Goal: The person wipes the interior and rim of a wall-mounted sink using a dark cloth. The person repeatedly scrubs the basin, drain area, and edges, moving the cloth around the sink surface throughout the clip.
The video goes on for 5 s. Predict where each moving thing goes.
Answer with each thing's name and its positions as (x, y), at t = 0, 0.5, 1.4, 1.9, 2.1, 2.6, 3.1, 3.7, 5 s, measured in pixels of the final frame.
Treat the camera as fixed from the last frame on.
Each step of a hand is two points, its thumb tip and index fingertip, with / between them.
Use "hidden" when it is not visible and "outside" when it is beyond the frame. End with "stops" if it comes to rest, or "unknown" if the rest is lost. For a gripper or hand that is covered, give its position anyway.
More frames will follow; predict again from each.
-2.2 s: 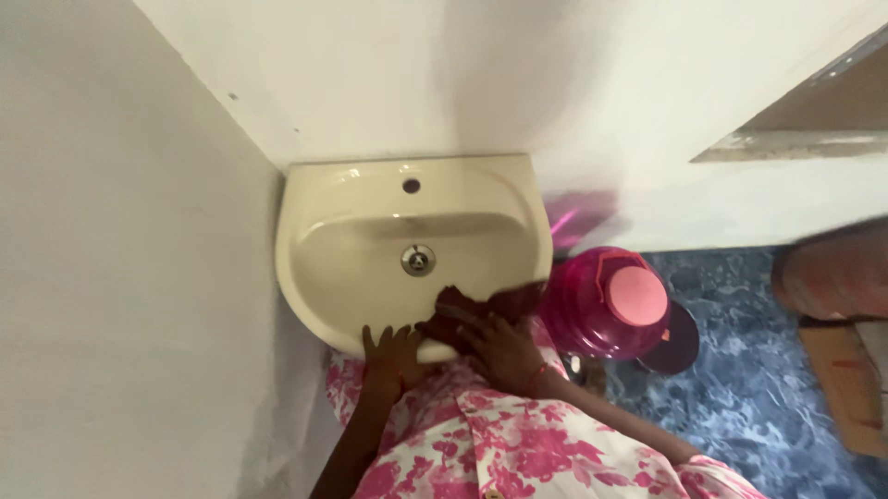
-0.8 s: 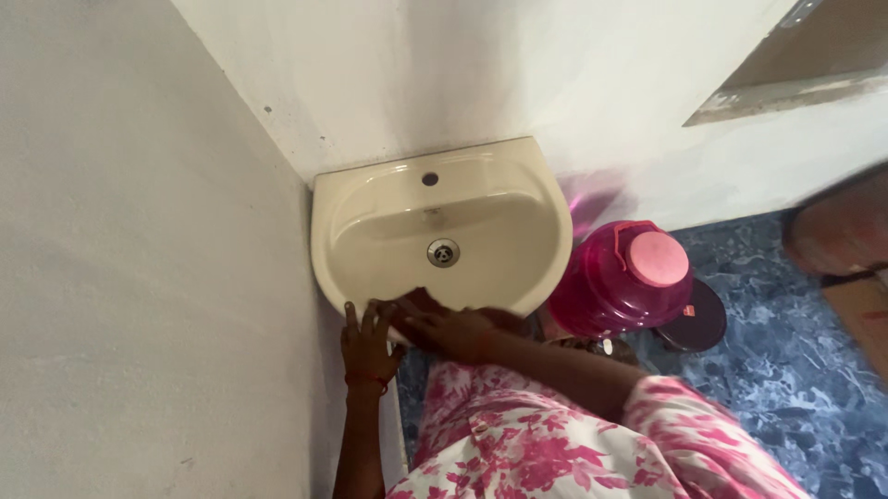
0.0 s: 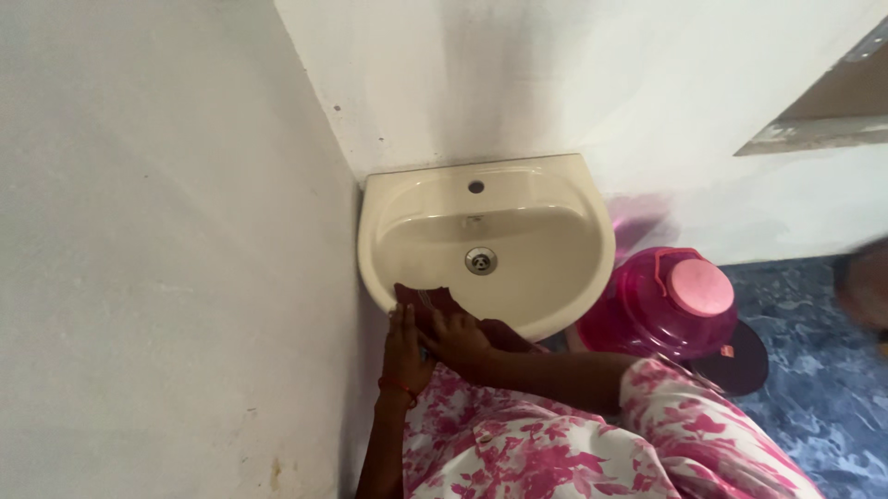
dark maroon cloth: (447, 316) (391, 280) (488, 273) (453, 266) (512, 261) (462, 297) (494, 258) (439, 278) (475, 260)
left hand: (437, 348)/(409, 304) (389, 329)/(363, 290) (440, 296)/(420, 277) (438, 290)/(414, 266) (438, 288)/(415, 263) (438, 266)/(406, 245) (438, 289)/(414, 270) (441, 277)/(415, 260) (439, 267)/(411, 251)
right hand: (449, 358)/(416, 324) (376, 323)/(356, 269) (476, 304)/(466, 272) (439, 283)/(417, 259) (503, 273)/(479, 248) (445, 316)/(424, 298) (492, 264)/(481, 248) (432, 293)/(421, 284) (468, 265)/(467, 263)

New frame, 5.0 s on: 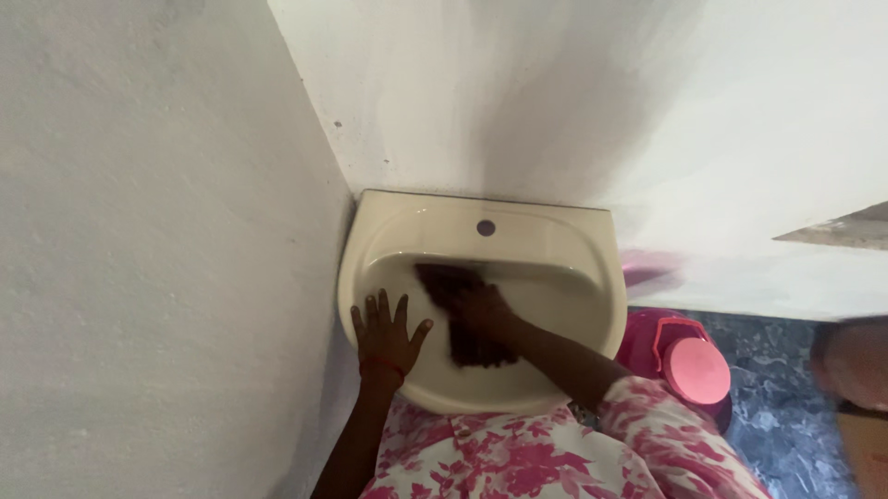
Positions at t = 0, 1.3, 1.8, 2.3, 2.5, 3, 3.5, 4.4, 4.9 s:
dark maroon cloth: (468, 312) (435, 247) (408, 243) (429, 245) (397, 253) (467, 249) (552, 270) (491, 257) (558, 281)
left hand: (429, 322)/(401, 295) (426, 319)/(388, 288) (430, 320)/(386, 287) (418, 316)/(375, 290) (418, 314)/(367, 286) (412, 327)/(379, 288) (414, 306)/(374, 265) (418, 296)/(387, 254) (413, 304)/(393, 255)
right hand: (460, 318)/(459, 312) (444, 266)/(447, 221) (372, 278)/(346, 252) (390, 253)/(405, 205) (356, 286)/(342, 251) (435, 261)/(436, 220) (521, 270)/(554, 236) (457, 276)/(475, 222) (563, 272)/(567, 250)

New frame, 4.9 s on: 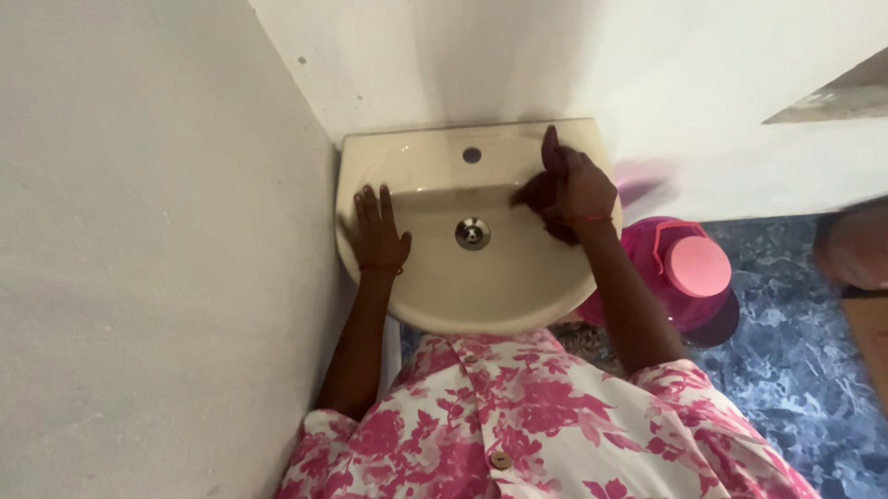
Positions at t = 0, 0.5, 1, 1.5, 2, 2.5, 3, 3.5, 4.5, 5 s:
dark maroon cloth: (552, 189) (513, 247) (398, 239) (543, 219) (377, 237) (516, 215) (428, 248) (462, 231) (470, 220) (468, 220)
left hand: (409, 235)/(381, 187) (416, 256)/(390, 216) (405, 243)/(381, 213) (406, 256)/(383, 221) (398, 241)/(364, 206) (392, 246)/(367, 213) (394, 250)/(372, 215) (395, 250)/(371, 219) (452, 289)/(424, 262) (445, 294)/(421, 271)
right hand: (556, 178)/(558, 156) (491, 273)/(494, 247) (376, 281)/(364, 253) (509, 238)/(507, 208) (376, 274)/(363, 249) (483, 231)/(482, 205) (414, 271)/(403, 254) (454, 257)/(448, 240) (463, 249)/(459, 232) (459, 249)/(460, 234)

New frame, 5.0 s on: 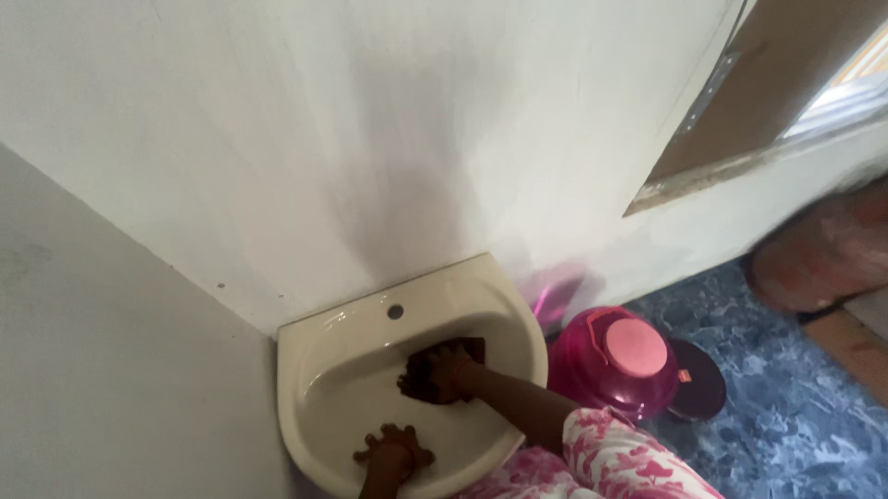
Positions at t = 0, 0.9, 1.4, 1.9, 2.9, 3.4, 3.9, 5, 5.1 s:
dark maroon cloth: (441, 370) (436, 373) (442, 405) (441, 442) (455, 393) (447, 474) (526, 366) (529, 437) (509, 477)
left hand: (435, 457)/(410, 439) (429, 462)/(403, 437) (429, 461)/(402, 434) (421, 471)/(408, 447) (399, 468)/(376, 447) (416, 449)/(395, 428) (425, 446)/(413, 437) (408, 484)/(407, 483) (406, 483)/(405, 484)
right hand: (441, 402)/(440, 385) (438, 397)/(431, 381) (440, 440)/(421, 408) (440, 464)/(420, 449) (457, 430)/(442, 401) (419, 476)/(409, 457) (515, 390)/(514, 366) (513, 452)/(515, 438) (492, 491)/(485, 474)

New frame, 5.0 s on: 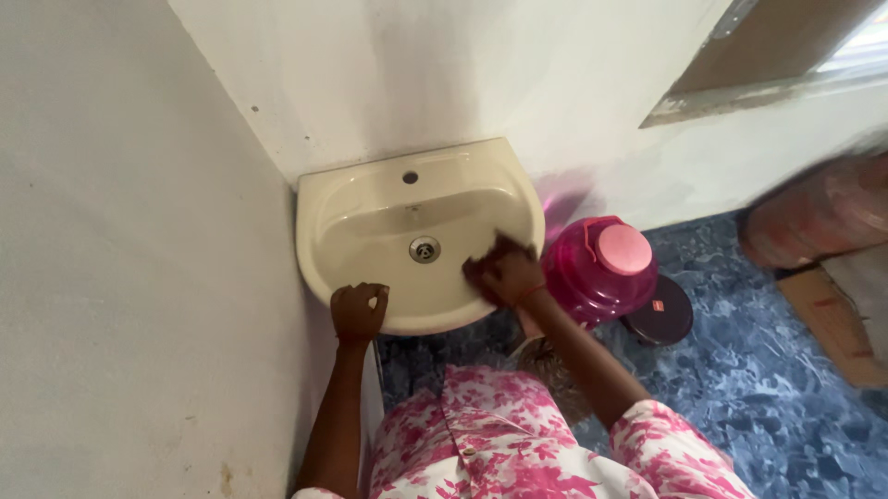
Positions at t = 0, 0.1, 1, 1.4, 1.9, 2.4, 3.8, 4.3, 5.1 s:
dark maroon cloth: (497, 272) (475, 294) (505, 227) (428, 304) (332, 253) (416, 249) (467, 248) (410, 298) (388, 293)
left hand: (384, 289)/(382, 291) (382, 288)/(380, 292) (381, 290)/(379, 286) (379, 282)/(348, 262) (336, 277)/(321, 256) (377, 265)/(362, 251) (366, 270)/(351, 260) stops
right hand: (481, 280)/(484, 274) (459, 300)/(453, 294) (500, 246)/(502, 234) (424, 334)/(428, 310) (330, 306)/(308, 272) (430, 267)/(414, 240) (469, 254)/(456, 251) (429, 309)/(407, 301) (402, 327)/(384, 304)

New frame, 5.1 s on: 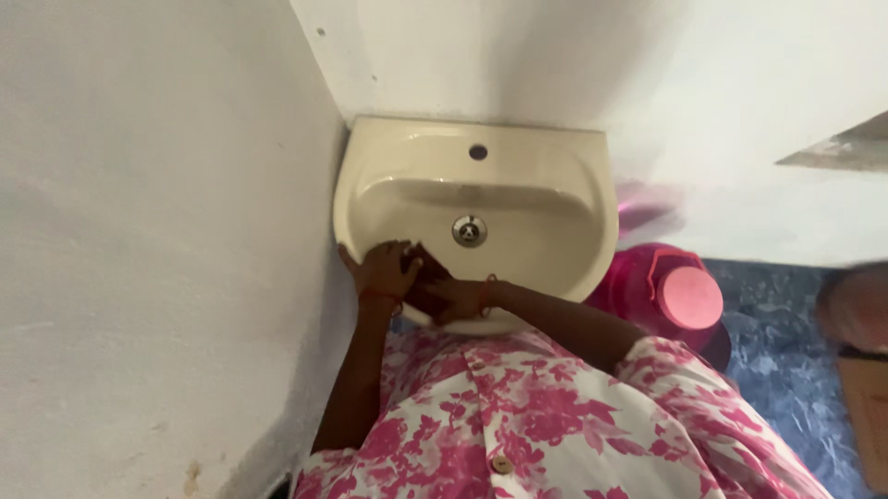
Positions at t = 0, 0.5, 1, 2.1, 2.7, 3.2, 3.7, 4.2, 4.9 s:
dark maroon cloth: (429, 281) (471, 294) (434, 292) (452, 281) (554, 194) (598, 171) (581, 166) (566, 167) (572, 162)
left hand: (417, 260)/(406, 244) (418, 274)/(405, 257) (425, 271)/(412, 252) (435, 290)/(416, 265) (444, 294)/(427, 268) (495, 225)/(487, 183) (524, 240)/(529, 184) (523, 235)/(531, 184) (515, 226)/(523, 179)
right hand: (434, 325)/(420, 289) (497, 328)/(487, 308) (450, 322)/(438, 302) (467, 314)/(457, 294) (567, 214)/(561, 197) (556, 194)/(581, 159) (554, 191)/(586, 158) (552, 193)/(566, 164) (556, 192)/(565, 161)

